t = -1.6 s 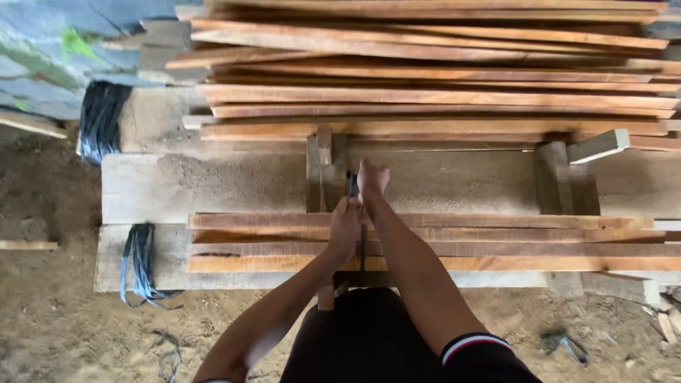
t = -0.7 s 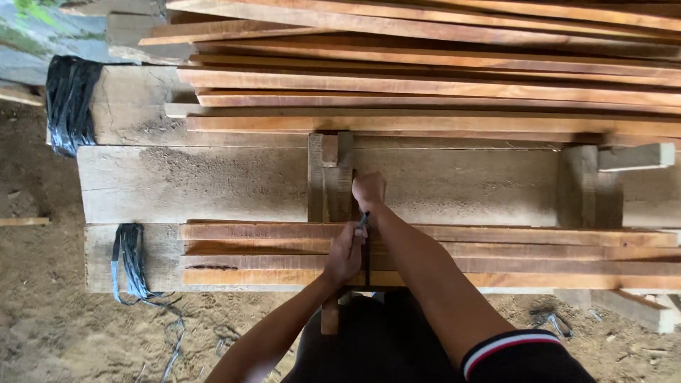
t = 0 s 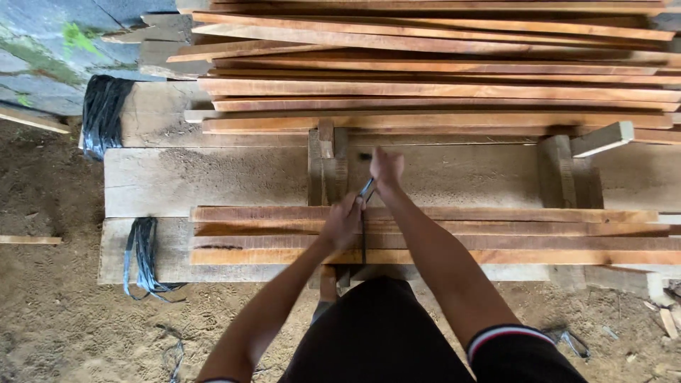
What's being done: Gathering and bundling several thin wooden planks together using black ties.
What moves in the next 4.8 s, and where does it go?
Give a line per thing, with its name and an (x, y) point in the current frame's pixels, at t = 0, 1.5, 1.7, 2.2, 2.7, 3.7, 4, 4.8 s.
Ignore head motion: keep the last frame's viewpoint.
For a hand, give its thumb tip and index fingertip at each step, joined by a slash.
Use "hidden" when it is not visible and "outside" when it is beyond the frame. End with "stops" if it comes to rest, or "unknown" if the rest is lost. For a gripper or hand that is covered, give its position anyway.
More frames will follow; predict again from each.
left hand: (358, 197)/(361, 209) (360, 201)/(355, 208) (363, 196)/(353, 208) (360, 200)/(356, 201) (362, 204)/(356, 196) (361, 205)/(350, 200) (356, 210)/(344, 202) (357, 207)/(342, 200)
right hand: (376, 152)/(376, 166) (364, 230)/(356, 209) (363, 230)/(357, 210) (376, 225)/(367, 223) (363, 187)/(359, 159) (362, 215)/(359, 205) (361, 216)/(358, 204) (359, 206)/(362, 205)

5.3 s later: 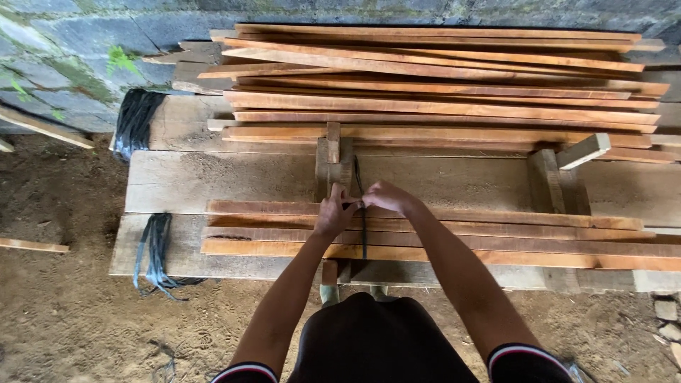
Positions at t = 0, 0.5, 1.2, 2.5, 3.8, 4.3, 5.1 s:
left hand: (359, 204)/(345, 197) (359, 207)/(360, 201) (358, 207)/(357, 205) (356, 205)/(355, 208) (363, 212)/(356, 220) (340, 215)/(339, 216) (304, 210)/(295, 202)
right hand: (363, 202)/(366, 207) (361, 201)/(363, 207) (362, 203)/(363, 204) (366, 197)/(365, 195) (355, 186)/(359, 183) (370, 191)/(376, 171) (367, 197)/(381, 213)

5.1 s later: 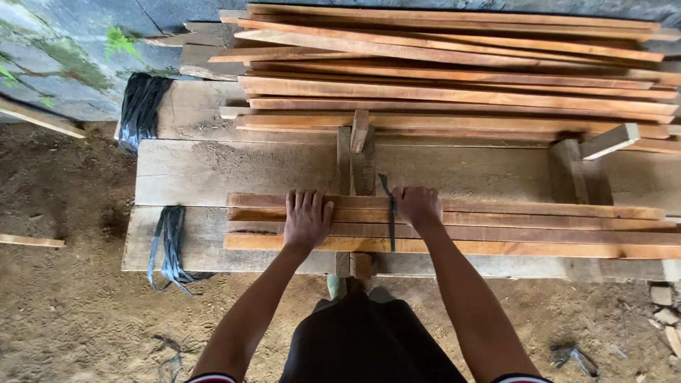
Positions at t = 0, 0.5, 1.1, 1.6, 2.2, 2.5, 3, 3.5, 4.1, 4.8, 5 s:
black plastic tie: hidden hidden hidden hidden hidden hidden hidden hidden hidden (217, 230) (295, 249)
left hand: (331, 204)/(320, 195) (328, 206)/(316, 185) (274, 220)/(257, 201) (244, 186)/(251, 212) (248, 185)/(247, 196) (252, 205)/(238, 188) (273, 222)/(260, 194) (251, 215)/(252, 195) (170, 214)/(175, 216) (218, 236)/(211, 223) (303, 258)/(274, 225)
right hand: (394, 190)/(407, 207) (403, 190)/(406, 198) (397, 192)/(403, 202) (294, 206)/(311, 185) (296, 205)/(307, 188) (293, 209)/(303, 187) (294, 210)/(305, 184) (297, 211)/(306, 186) (297, 207)/(305, 186) (272, 245)/(270, 235) (307, 282)/(303, 268)

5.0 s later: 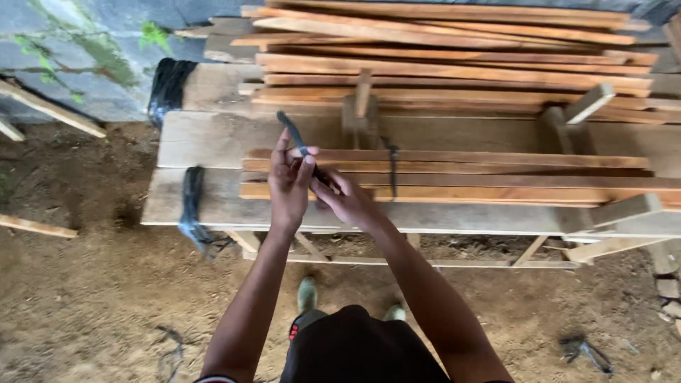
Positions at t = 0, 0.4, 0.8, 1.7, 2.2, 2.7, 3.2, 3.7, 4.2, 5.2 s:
bundle of thin wooden planks: (465, 179) (465, 179) (465, 179) (465, 179) (469, 182) (476, 181) (490, 176) stops
black plastic tie: (304, 152) (397, 187) (492, 185) (563, 162) (567, 152) (560, 157) (564, 156) (556, 168) (558, 177) (552, 191)
left hand: (312, 154)/(288, 126) (377, 179)/(377, 170) (508, 198)/(511, 195) (527, 171)/(504, 157) (556, 208)/(560, 167) (543, 211)/(551, 173) (545, 212)/(553, 174) (527, 224)/(544, 208) (531, 219)/(524, 211) (527, 220)/(519, 216)
right hand: (315, 184)/(311, 181) (457, 212)/(451, 219) (513, 218)/(510, 206) (569, 163)/(560, 166) (564, 149)/(564, 150) (561, 151)/(562, 157) (561, 149)/(556, 151) (540, 157)/(535, 159) (547, 161)/(542, 167) (566, 156)/(559, 161)

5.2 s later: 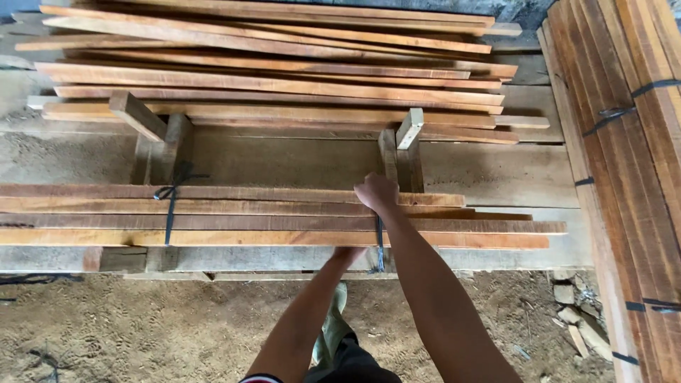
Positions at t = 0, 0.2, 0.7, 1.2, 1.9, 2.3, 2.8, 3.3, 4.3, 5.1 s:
black plastic tie: (379, 218) (380, 222) (384, 220) (386, 233) (393, 213) (370, 186) (371, 184) (370, 186) (369, 184) (371, 193)
left hand: (372, 244)/(367, 239) (369, 245)/(366, 241) (374, 262)/(374, 253) (369, 265)/(371, 263) (379, 225)/(380, 219) (375, 170)/(367, 186) (379, 174)/(365, 180) (378, 177)/(374, 174) (367, 182)/(371, 176) (371, 182)/(362, 180)
right hand: (363, 190)/(368, 193) (362, 191)/(362, 190) (379, 190)/(377, 188) (388, 247)/(384, 242) (390, 179)/(388, 181) (379, 166)/(382, 163) (381, 166)/(385, 160) (382, 162)/(382, 164) (380, 174)/(377, 170) (388, 181)/(381, 176)

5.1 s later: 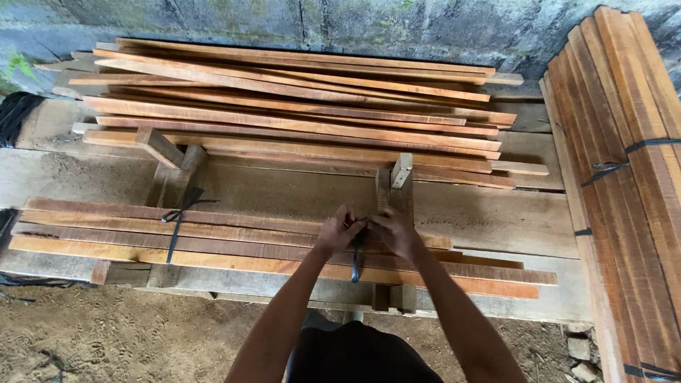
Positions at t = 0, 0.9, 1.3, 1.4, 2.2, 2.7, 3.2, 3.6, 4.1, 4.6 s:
black plastic tie: (358, 236) (357, 233) (365, 230) stops
left hand: (360, 224)/(351, 222) (357, 215)/(359, 223) (371, 227)/(369, 220) (369, 226)/(367, 221) (362, 226)/(359, 222) (361, 217)/(359, 223) (364, 218)/(360, 229) stops
right hand: (374, 226)/(368, 220) (369, 221)/(371, 224) (369, 210)/(377, 217) (367, 212)/(374, 217) (379, 203)/(381, 208) (372, 214)/(372, 205) (376, 207)/(383, 211) (369, 201)/(373, 204) (365, 223)/(368, 222) (368, 208)/(374, 214)

